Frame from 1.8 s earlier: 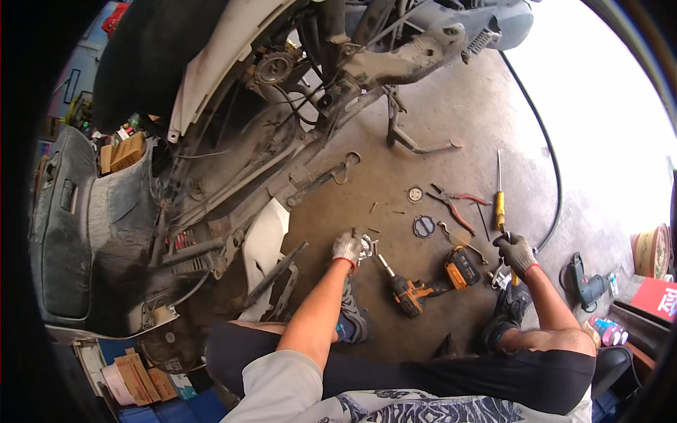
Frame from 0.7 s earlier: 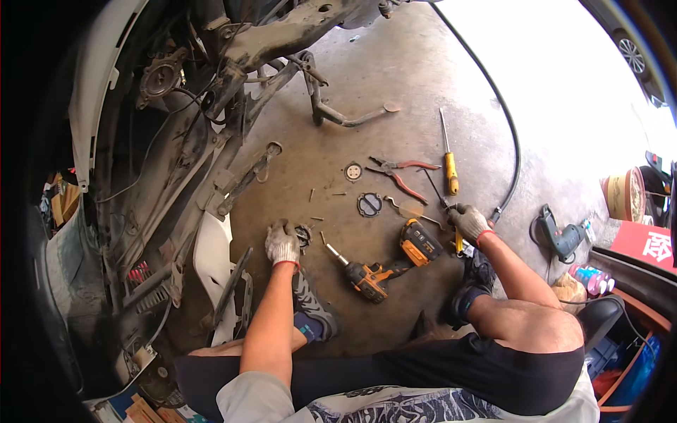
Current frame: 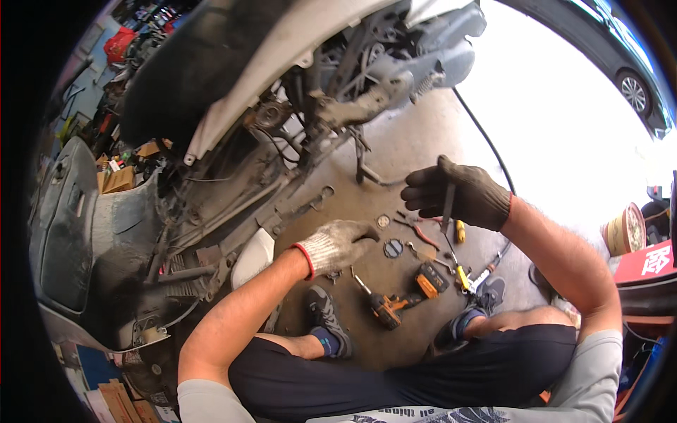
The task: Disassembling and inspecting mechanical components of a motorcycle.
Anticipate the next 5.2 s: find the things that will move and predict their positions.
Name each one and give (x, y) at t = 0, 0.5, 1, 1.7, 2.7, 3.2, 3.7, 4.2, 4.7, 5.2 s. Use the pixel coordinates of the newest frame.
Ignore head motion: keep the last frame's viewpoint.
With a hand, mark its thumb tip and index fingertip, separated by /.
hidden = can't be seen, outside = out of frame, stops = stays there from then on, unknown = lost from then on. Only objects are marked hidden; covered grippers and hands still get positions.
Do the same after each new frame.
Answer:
thin flat metal blade: (449, 205) (289, 187) (272, 186) (267, 182) (274, 133) (272, 135) (277, 133) (277, 135) (275, 135) (271, 125)
left hand: (372, 244)/(373, 236) (301, 206)/(305, 208) (266, 195)/(270, 196) (258, 184)/(254, 181) (248, 182)/(242, 175) (255, 177)/(246, 172) (254, 181)/(247, 175) (254, 184)/(246, 178) (250, 184)/(246, 174) (256, 181)/(248, 171)
right hand: (443, 155)/(411, 182) (293, 171)/(289, 172) (284, 176)/(286, 181) (268, 186)/(268, 188) (276, 137)/(283, 137) (272, 138)/(280, 135) (282, 134)/(287, 126) (277, 139)/(282, 129) (273, 142)/(279, 133) (259, 136)/(252, 141)

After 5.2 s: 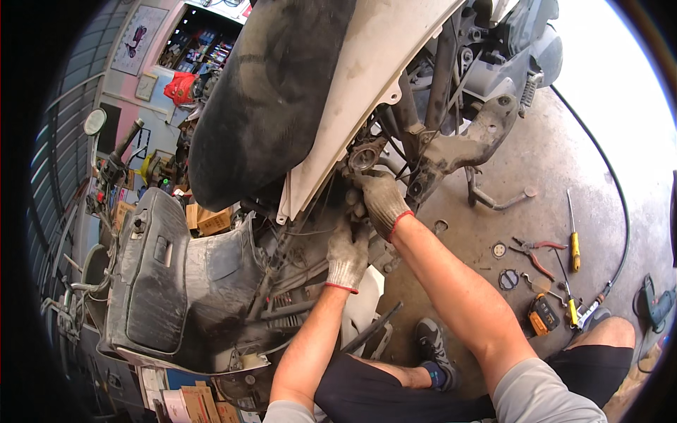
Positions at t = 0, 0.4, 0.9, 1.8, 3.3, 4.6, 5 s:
right hand: (357, 181)/(350, 187) (360, 160)/(353, 169) (371, 157)/(361, 168) (359, 166)/(366, 168) (379, 168)/(384, 164) (379, 172)/(386, 163) (375, 176)/(385, 173)

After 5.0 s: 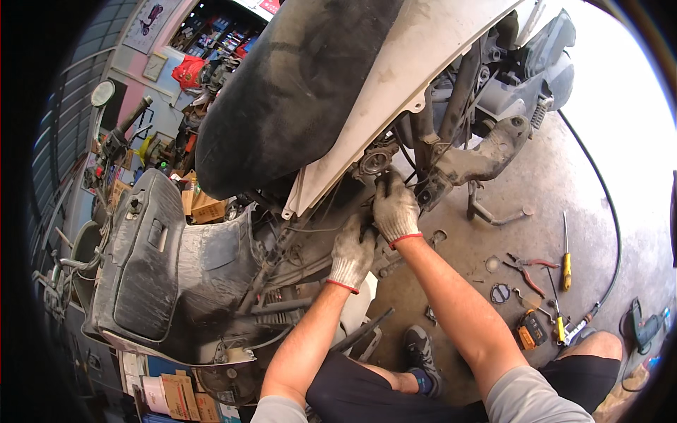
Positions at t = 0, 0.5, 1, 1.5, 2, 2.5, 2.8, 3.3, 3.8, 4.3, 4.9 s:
metal air blow gun with hose: (572, 332) (572, 332) (572, 332) (572, 332) (570, 328) (578, 333) (594, 316) (453, 253) (399, 217) (408, 192) (399, 191)
left hand: (368, 229)/(364, 215) (367, 230)/(362, 213) (364, 232)/(360, 219) (396, 241)/(394, 234) (388, 248)/(385, 240) (398, 251)/(396, 241) (410, 246)/(409, 235) (395, 203)/(381, 174) (396, 196)/(384, 156) (395, 190)/(383, 150) (389, 183)/(378, 153)
right hand: (380, 181)/(390, 179) (369, 188)/(379, 184) (360, 196)/(363, 188) (540, 257)/(540, 252) (586, 317)/(583, 312) (594, 321)/(593, 313) (594, 309)/(596, 287) (459, 237)/(467, 220) (410, 203)/(425, 186) (422, 185)/(438, 170) (396, 192)/(421, 171)

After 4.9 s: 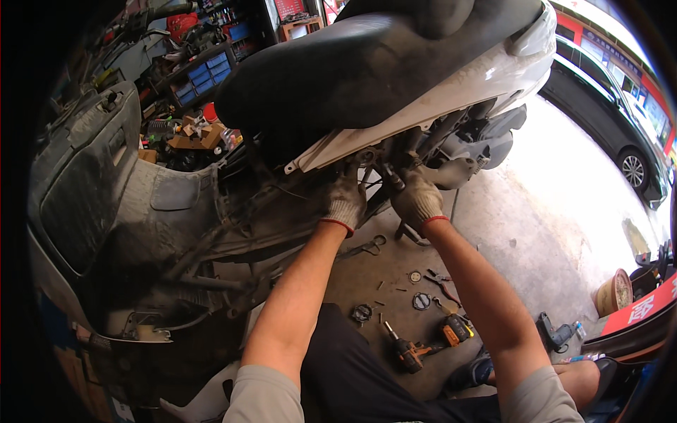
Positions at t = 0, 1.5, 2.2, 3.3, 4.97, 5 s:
metal air blow gun with hose: (394, 178) (398, 192) (402, 188) (491, 283) stops
round diaphragm with perforated disc: (415, 277) (415, 277) (415, 277) (415, 277) (437, 261) (440, 259)
left hand: (356, 184)/(355, 157) (369, 193)/(373, 160) (344, 191)/(356, 164) (398, 262)/(403, 254) (439, 261)/(435, 261) (444, 259)/(440, 259)
right hand: (381, 183)/(396, 176) (395, 194)/(403, 186) (403, 188)/(408, 187) (488, 289)/(492, 281) (492, 298)/(491, 292) (489, 292)/(488, 288)

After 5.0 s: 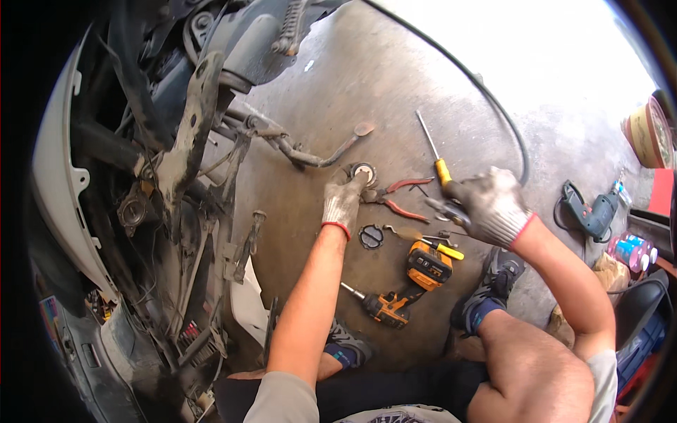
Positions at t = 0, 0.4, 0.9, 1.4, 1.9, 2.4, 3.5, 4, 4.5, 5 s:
metal air blow gun with hose: (451, 213) (440, 180) (433, 189) (427, 200) (409, 227) (412, 221) (483, 231) (495, 242) stops
round diaphragm with perforated disc: (363, 174) (389, 151) (392, 155) (370, 156) (356, 190) (360, 189) (397, 186) (402, 207) (371, 285) (353, 323)
left hand: (368, 171)/(367, 169) (391, 149)/(388, 143) (391, 152)/(390, 147) (368, 155)/(377, 149) (344, 181)/(355, 189) (351, 180)/(361, 185) (389, 188)/(393, 182) (401, 207)/(402, 199) (372, 263)/(366, 260) (352, 288)/(346, 294)
right hand: (457, 208)/(456, 196) (443, 181)/(452, 174) (437, 189)/(446, 183) (430, 198)/(436, 190) (433, 225)/(421, 213) (433, 220)/(428, 207) (496, 226)/(492, 220) (498, 212)/(495, 199) (417, 273)/(387, 234) (360, 350)/(355, 285)

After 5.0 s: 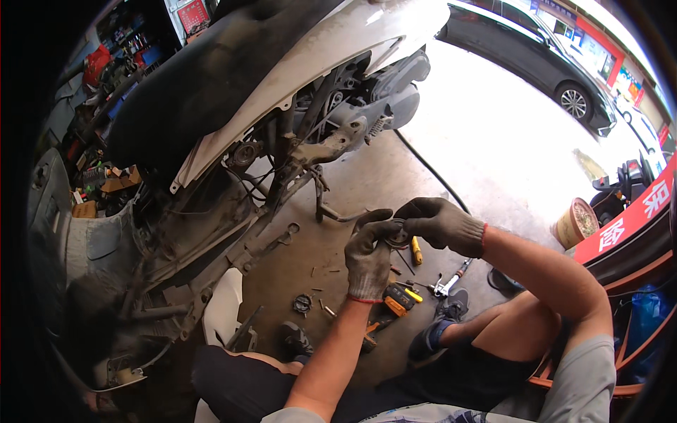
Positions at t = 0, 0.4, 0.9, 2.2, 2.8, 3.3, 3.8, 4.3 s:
round diaphragm with perforated disc: (398, 235) (406, 226) (410, 233) (411, 245) (409, 242) (399, 251) (405, 247) (408, 241)
left hand: (389, 235)/(395, 225) (385, 233)/(389, 221) (415, 236)/(410, 232) (404, 248)/(402, 238) (399, 239)/(405, 232) (398, 251)/(408, 247) (402, 254)/(414, 251) (390, 238)/(405, 237)
right hand: (406, 235)/(398, 224) (411, 227)/(411, 221) (415, 231)/(417, 224) (417, 238)/(411, 237) (416, 234)/(414, 231) (411, 241)/(404, 234) (414, 244)/(412, 238) (414, 238)/(415, 235)

